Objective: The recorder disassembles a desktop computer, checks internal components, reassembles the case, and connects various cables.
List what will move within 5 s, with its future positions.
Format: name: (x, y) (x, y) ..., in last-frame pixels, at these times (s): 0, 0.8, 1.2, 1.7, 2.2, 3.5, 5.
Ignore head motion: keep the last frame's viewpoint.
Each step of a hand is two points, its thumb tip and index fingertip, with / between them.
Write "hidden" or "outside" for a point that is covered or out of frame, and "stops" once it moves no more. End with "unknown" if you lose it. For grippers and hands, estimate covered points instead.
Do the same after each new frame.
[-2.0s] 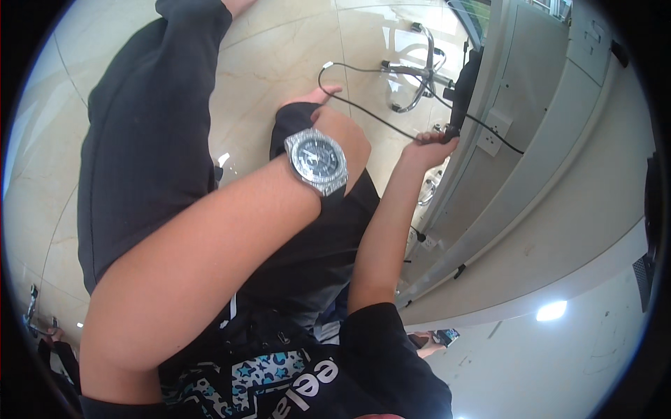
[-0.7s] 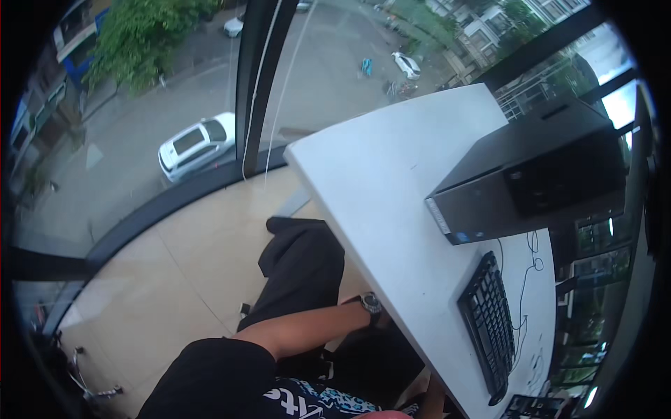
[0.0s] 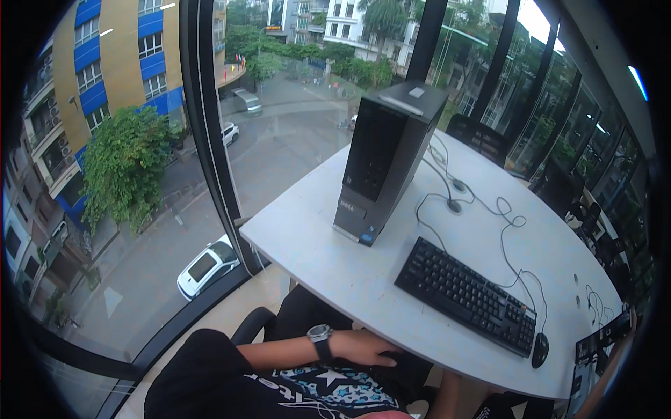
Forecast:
black desktop computer tower: (386, 162) (386, 162) (386, 162) (393, 147) (378, 148) (371, 147) (387, 147)
left hand: (391, 364)/(402, 352) (324, 310)/(334, 314) (413, 155)/(392, 90) (414, 146)/(407, 110) (345, 100)/(341, 76) (337, 125)/(316, 104) (331, 99)/(340, 104)
right hand: (440, 337)/(443, 339) (422, 404)/(416, 396) (467, 170)/(448, 187) (425, 126)/(401, 132) (445, 144)/(423, 142) (448, 153)/(426, 147) (496, 144)/(495, 151)

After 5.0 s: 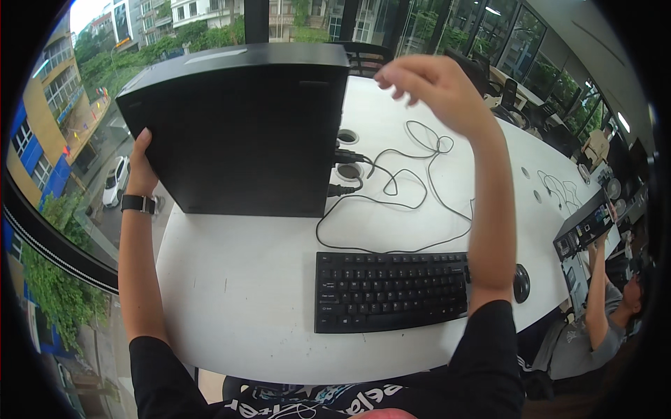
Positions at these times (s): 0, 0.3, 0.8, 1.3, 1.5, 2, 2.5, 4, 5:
black desktop computer tower: (243, 134) (229, 131) (216, 132) (220, 129) (222, 130) (217, 134) (217, 130) (200, 134) (254, 130)
black mouse USB cable: (437, 152) (437, 152) (414, 154) (402, 175) (426, 161) (438, 149) (416, 152) (424, 155) (424, 155)
black keyboard USB cable: (377, 201) (377, 201) (377, 201) (377, 201) (377, 201) (377, 201) (377, 201) (392, 209) (345, 233)
left hand: (143, 130)/(163, 122) (136, 132)/(156, 123) (123, 136)/(143, 124) (123, 135)/(142, 125) (123, 136)/(142, 126) (118, 139)/(136, 127) (122, 139)/(141, 125) (112, 136)/(126, 128) (354, 78)/(357, 52)
right hand: (385, 88)/(385, 95) (362, 134)/(356, 131) (360, 155)/(362, 162) (359, 158)/(362, 165) (406, 147)/(409, 150) (361, 73)/(363, 73) (302, 133)/(305, 132) (485, 243)/(487, 241) (330, 199)/(342, 195)

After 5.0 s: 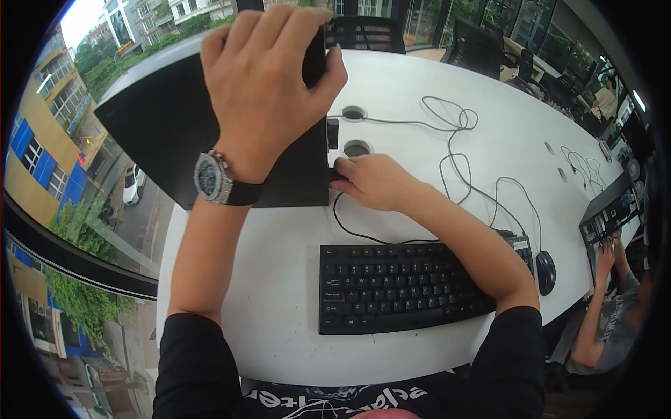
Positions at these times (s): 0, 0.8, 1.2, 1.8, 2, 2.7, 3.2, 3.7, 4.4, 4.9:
black power cable: (337, 174) (339, 175) (342, 175) (341, 176) (344, 175) (347, 175) (348, 177) (353, 160) (367, 170) (368, 171)
left hand: (338, 44)/(335, 13) (327, 44)/(330, 18) (326, 44)/(328, 17) (331, 47)/(332, 18) (334, 48)/(330, 15) (335, 61)/(340, 22) (331, 53)/(330, 9) (323, 57)/(327, 13) (324, 56)/(330, 13) unknown
right hand: (336, 184)/(350, 178) (337, 188)/(352, 177) (337, 187)/(355, 180) (343, 188)/(360, 176) (339, 184)/(355, 174) (342, 186)/(360, 178) (343, 187)/(365, 179) (366, 169)/(355, 155) (379, 183)/(367, 163) (393, 177)/(369, 164)

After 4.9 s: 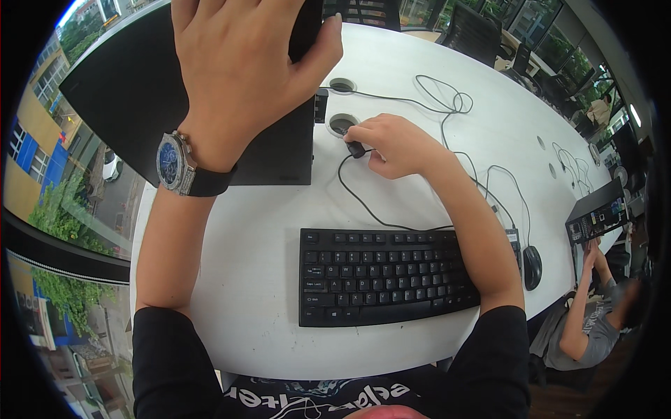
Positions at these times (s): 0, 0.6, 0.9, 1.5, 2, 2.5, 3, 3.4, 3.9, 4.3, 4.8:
black desktop computer tower: (165, 97) (167, 97) (168, 96) (171, 92) (172, 93) (171, 93) (172, 94) (170, 95) (169, 95) (168, 95) (273, 119)
black power cable: (355, 148) (351, 146) (350, 146) (348, 143) (355, 146) (352, 135) (363, 147) (371, 148) (376, 147) (375, 146) (359, 134)
right hand: (381, 156)/(357, 141) (374, 148)/(358, 139) (374, 149)/(356, 141) (368, 145)/(354, 137) (354, 156)/(355, 145) (354, 135)/(356, 131) (357, 137)/(364, 135) (360, 134)/(367, 131) (375, 136)/(373, 132) (379, 132)/(369, 132) (356, 143)/(370, 142)

